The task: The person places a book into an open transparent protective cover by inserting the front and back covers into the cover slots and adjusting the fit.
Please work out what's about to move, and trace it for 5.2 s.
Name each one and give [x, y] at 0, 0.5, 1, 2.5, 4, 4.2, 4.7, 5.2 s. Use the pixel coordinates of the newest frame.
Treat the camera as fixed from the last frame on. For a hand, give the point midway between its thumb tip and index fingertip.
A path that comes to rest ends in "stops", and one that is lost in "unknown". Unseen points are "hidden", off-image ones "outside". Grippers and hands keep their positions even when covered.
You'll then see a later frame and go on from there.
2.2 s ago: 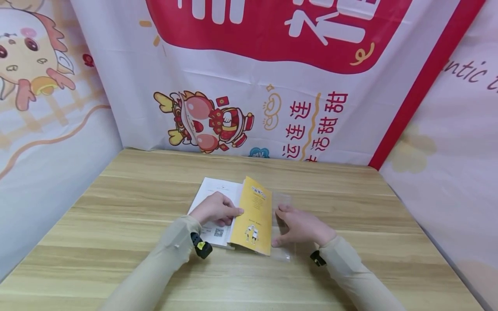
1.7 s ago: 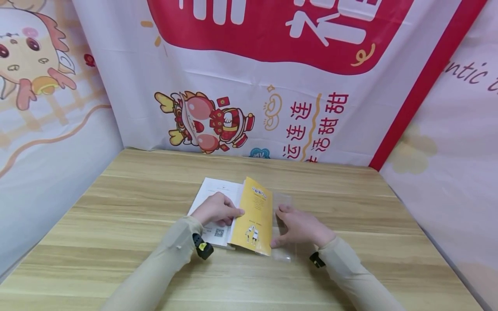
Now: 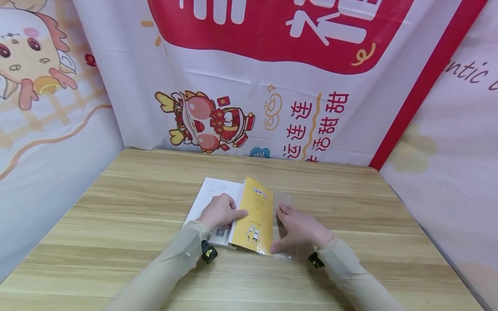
left hand: [237, 214] [240, 214] [245, 216] [243, 226] [249, 229] [249, 227] [248, 223] [248, 222]

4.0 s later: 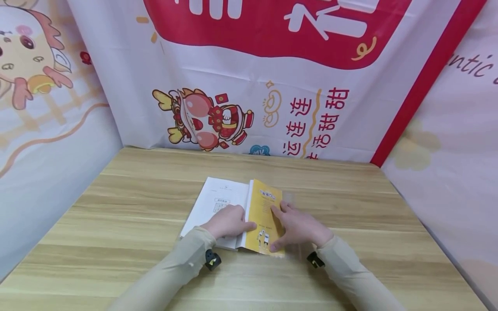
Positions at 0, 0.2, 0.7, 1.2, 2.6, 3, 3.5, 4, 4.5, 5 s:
left hand: [248, 228] [248, 226] [247, 222] [247, 221] [245, 205] [246, 214] stops

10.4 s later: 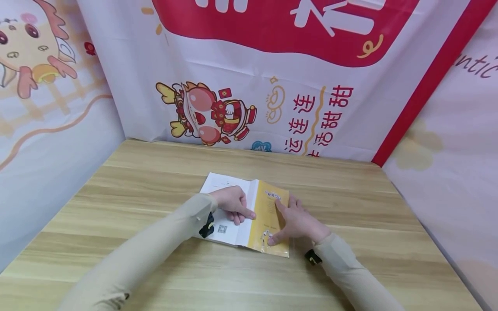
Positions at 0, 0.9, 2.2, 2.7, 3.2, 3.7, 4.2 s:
transparent plastic book cover: [279, 222] hidden [278, 221] [277, 220] [277, 220] [277, 216] [276, 211]
left hand: [246, 214] [246, 215] [244, 222] [243, 227] [244, 224] stops

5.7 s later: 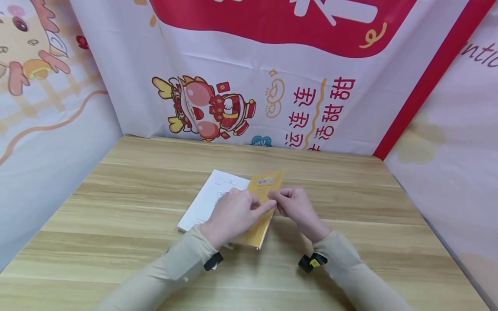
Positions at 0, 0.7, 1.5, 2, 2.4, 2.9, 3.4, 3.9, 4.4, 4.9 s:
yellow paperback book: [235, 208] [229, 211] [220, 213] [223, 211] [219, 207] [221, 209] [232, 213] [237, 215] stops
transparent plastic book cover: [263, 207] [257, 207] [240, 215] [228, 211] [220, 207] [222, 209] [233, 213] [238, 215] stops
left hand: [264, 211] [259, 220] [241, 207] [218, 193] [203, 194] [200, 200] [208, 211] [214, 217] stops
right hand: [266, 199] [258, 204] [256, 200] [256, 202] [255, 210] [255, 211] [260, 215] [263, 214] [263, 214] [268, 206]

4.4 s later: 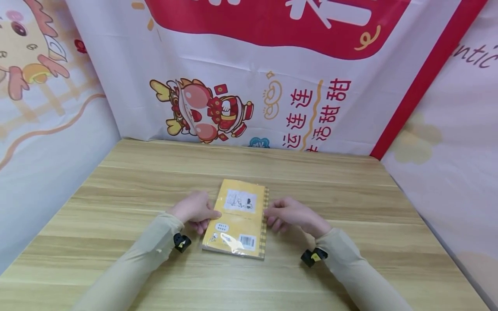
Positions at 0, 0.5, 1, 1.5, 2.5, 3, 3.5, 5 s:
left hand: [211, 221] [212, 222] [215, 219] [220, 220] [222, 201] [223, 199] [224, 199] [226, 202]
right hand: [262, 214] [266, 206] [269, 198] [270, 197] [275, 192] stops

